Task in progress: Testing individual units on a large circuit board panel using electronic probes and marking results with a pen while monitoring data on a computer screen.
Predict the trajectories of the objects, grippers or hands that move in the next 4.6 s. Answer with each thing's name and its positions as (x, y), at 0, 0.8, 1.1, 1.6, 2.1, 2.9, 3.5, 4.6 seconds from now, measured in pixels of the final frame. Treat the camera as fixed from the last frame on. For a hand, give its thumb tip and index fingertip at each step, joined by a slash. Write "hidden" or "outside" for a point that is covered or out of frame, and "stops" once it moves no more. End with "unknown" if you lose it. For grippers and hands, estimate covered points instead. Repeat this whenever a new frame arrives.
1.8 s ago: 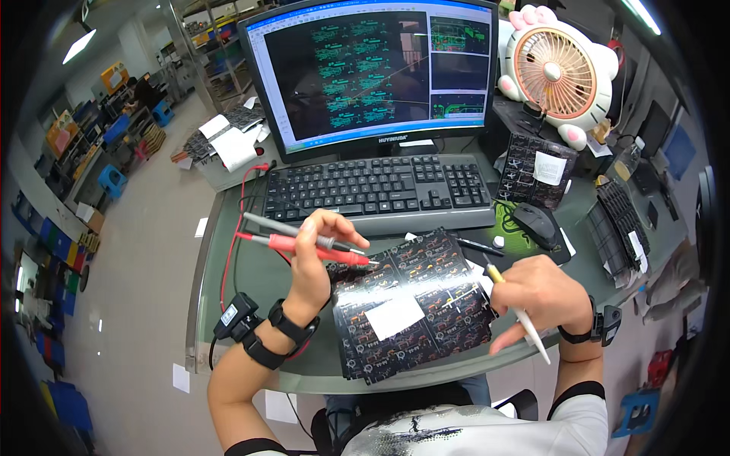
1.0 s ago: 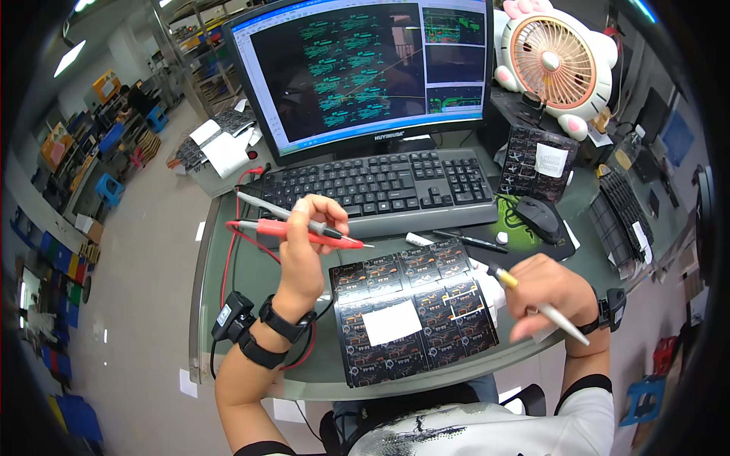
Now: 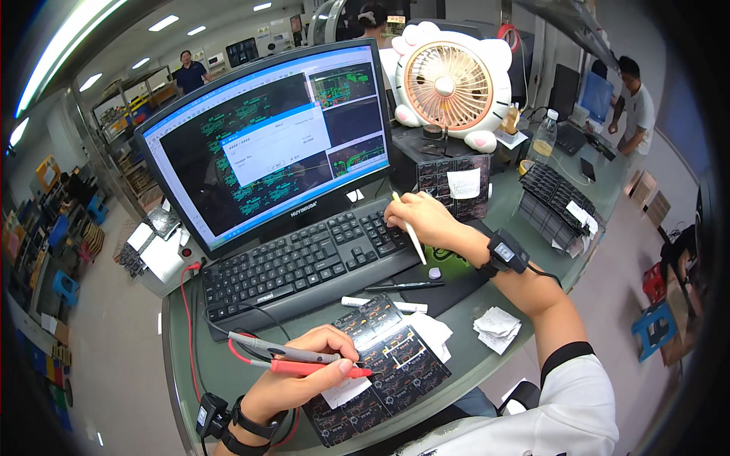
red test probe: (316, 369) (321, 366) (318, 364) (259, 318) (265, 319) (236, 328) (257, 360) (284, 361)
gray test probe: (285, 350) (289, 345) (281, 341) (236, 303) (243, 301) (221, 310) (236, 334) (397, 282)
white pen tool with yellow tip: (409, 229) (400, 234) (422, 232) (403, 299) (403, 299) (399, 279) (406, 242) (423, 274)
black circuit board panel with white label: (374, 370) (374, 370) (374, 370) (366, 365) (368, 368) (364, 361) (357, 316) (338, 315)
left hand: (348, 364)/(353, 361) (354, 362)/(358, 359) (352, 362)/(357, 359) (259, 296)/(280, 305) (269, 300)/(285, 311) (224, 294)/(268, 313) (250, 332)/(298, 349) (293, 343)/(316, 354)
right hand: (392, 222)/(392, 219) (381, 229)/(382, 225) (408, 224)/(414, 222) (383, 333)/(370, 295) (375, 321)/(368, 296) (377, 302)/(372, 284) (377, 260)/(374, 240) (371, 299)/(395, 285)

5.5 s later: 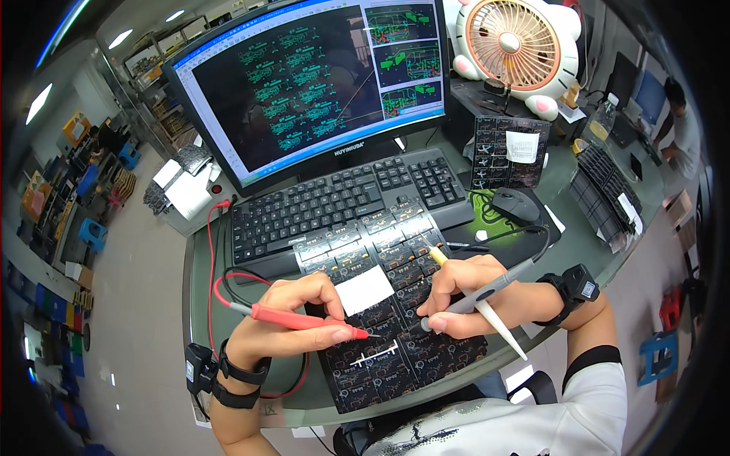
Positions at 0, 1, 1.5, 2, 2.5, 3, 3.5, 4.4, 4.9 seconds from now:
red test probe: (306, 323) (310, 335) (314, 339) (317, 347) (305, 331) (195, 269) (141, 275) (256, 281) (270, 275)
gray test probe: (479, 295) (473, 308) (474, 311) (475, 314) (448, 270) (167, 200) (117, 236) (251, 233) (264, 226)
white pen tool with yellow tip: (479, 303) (470, 312) (470, 313) (470, 314) (449, 295) (507, 135) (337, 235) (439, 193) (458, 211)
black circuit board panel with white label: (374, 269) (374, 269) (374, 269) (374, 269) (374, 270) (292, 219) (163, 183) (393, 279) (372, 270)
left hand: (347, 333)/(336, 320) (353, 342)/(340, 328) (354, 342)/(341, 328) (360, 350)/(345, 333) (348, 334)/(361, 289) (182, 229)/(192, 263) (131, 243)/(144, 275) (259, 253)/(297, 284) (288, 264)/(328, 264)
right hand: (431, 329)/(443, 309) (423, 339)/(436, 316) (424, 338)/(436, 317) (423, 339)/(436, 318) (396, 316)/(417, 291) (437, 76)/(415, 99) (322, 241)/(324, 234) (394, 225)/(390, 223) (422, 207)/(416, 206)

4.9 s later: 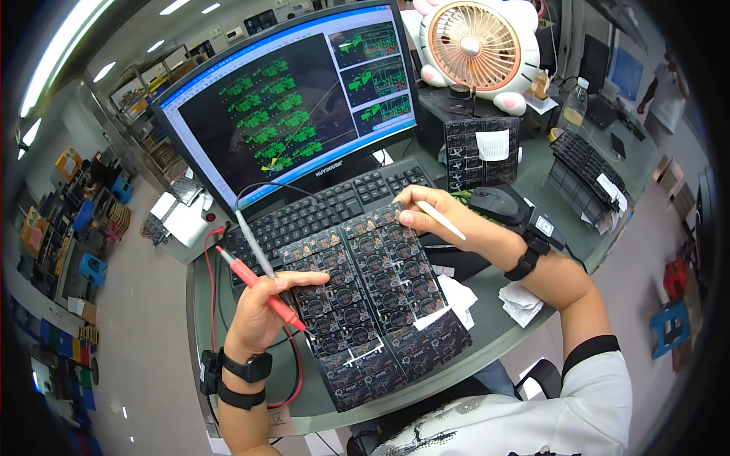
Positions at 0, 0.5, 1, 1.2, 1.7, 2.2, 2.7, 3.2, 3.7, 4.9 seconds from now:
red test probe: (266, 293) (265, 299) (265, 301) (265, 300) (265, 300) (265, 300) (265, 300) (247, 296) (282, 310) (306, 316)
gray test probe: (257, 249) (256, 254) (255, 255) (257, 254) (256, 254) (256, 254) (257, 255) (226, 266) (262, 279) (279, 297)
white pen tool with yellow tip: (435, 217) (437, 229) (437, 230) (436, 230) (438, 231) (438, 230) (439, 229) (435, 239) (579, 183) (488, 228)
black circuit board panel with white label: (360, 280) (362, 285) (361, 284) (361, 284) (362, 285) (361, 286) (363, 284) (320, 208) (507, 101) (593, 165)
right hand: (399, 217)/(395, 216) (402, 232)/(403, 229) (403, 233)/(401, 229) (403, 233)/(401, 230) (402, 234)/(400, 231) (402, 235)/(401, 231) (403, 233)/(402, 229) (398, 262)/(370, 216) (554, 132)/(544, 119) (451, 223)/(440, 197)

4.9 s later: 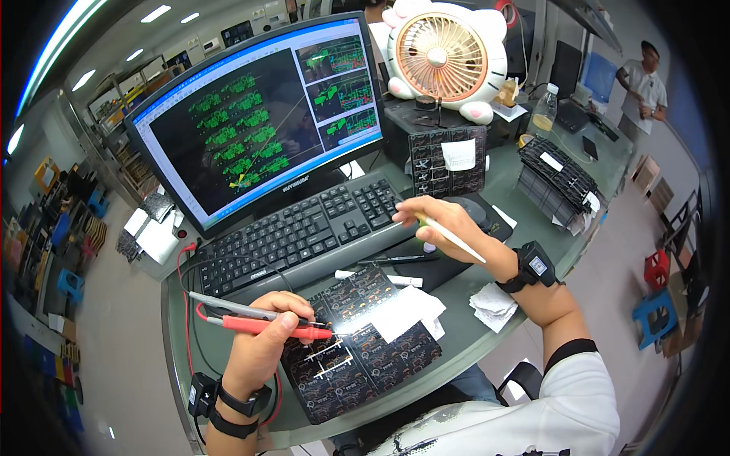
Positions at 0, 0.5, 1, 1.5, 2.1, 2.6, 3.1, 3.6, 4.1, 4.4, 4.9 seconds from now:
red test probe: (271, 328) (284, 334) (294, 339) (296, 338) (300, 336) (230, 300) (253, 294) (246, 292) (231, 318) (268, 345) (283, 350)
gray test probe: (245, 310) (251, 309) (262, 313) (264, 312) (267, 308) (202, 290) (235, 280) (229, 281) (219, 297) (258, 316) (267, 310)
white pen tool with yellow tip: (451, 236) (446, 252) (404, 210) (394, 194) (382, 196) (415, 211) (386, 265) (391, 261) (399, 273) (390, 282) (316, 324)
black circuit board panel with white label: (359, 344) (359, 344) (359, 344) (359, 344) (359, 344) (359, 344) (353, 340) (357, 340) (348, 356) (352, 369) (357, 379)
left hand: (291, 313)/(300, 314) (314, 331)/(313, 318) (327, 335)/(321, 323) (328, 334)/(326, 324) (330, 331)/(330, 323) (240, 280)/(256, 277) (257, 276)/(276, 282) (249, 274)/(270, 277) (224, 285)/(280, 308) (292, 326)/(322, 347) (308, 336)/(328, 343)
right hand: (413, 233)/(402, 208) (409, 242)/(404, 227) (388, 200)/(387, 198) (383, 185)/(381, 182) (364, 185)/(371, 184) (396, 202)/(398, 198) (366, 301)/(356, 267) (364, 279)/(357, 260) (364, 287)/(355, 273) (358, 303)/(352, 286) (267, 348)/(274, 320)

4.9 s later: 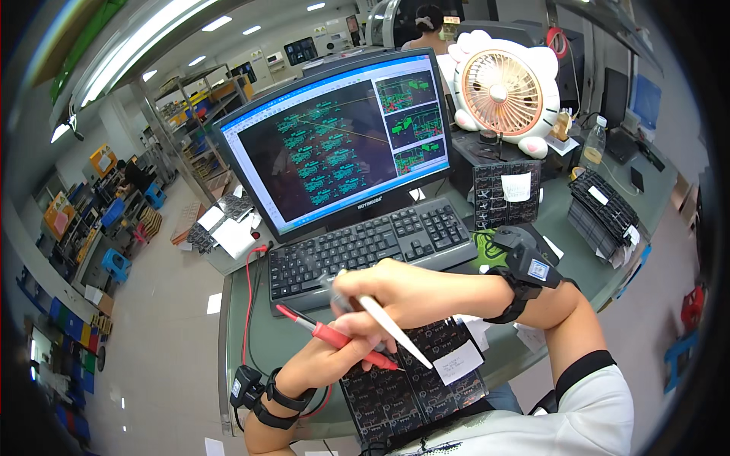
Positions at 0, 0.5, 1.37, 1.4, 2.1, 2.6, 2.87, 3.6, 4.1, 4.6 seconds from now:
red test probe: (348, 344) (340, 346) (335, 337) (337, 337) (344, 345) (346, 348) (345, 349) (346, 349) (342, 343) (341, 336)
gray test probe: (346, 306) (444, 277) (452, 276) (452, 276) (451, 279) stops
white pen tool with yellow tip: (386, 321) (471, 269) (467, 292) (467, 292) (466, 292) (465, 295) stops
left hand: (374, 334)/(388, 343) (364, 329)/(379, 350) (373, 329)/(370, 328) (374, 329)/(369, 326) (379, 337)/(364, 331) (382, 341)/(365, 332) (382, 343)/(365, 333) (381, 343)/(366, 336) (376, 336)/(364, 333) (378, 334)/(363, 328)
right hand: (342, 337)/(347, 316) (432, 282)/(432, 294) (427, 294)/(438, 295) (427, 294)/(439, 295) (427, 296)/(438, 296) (427, 298)/(437, 295) stops

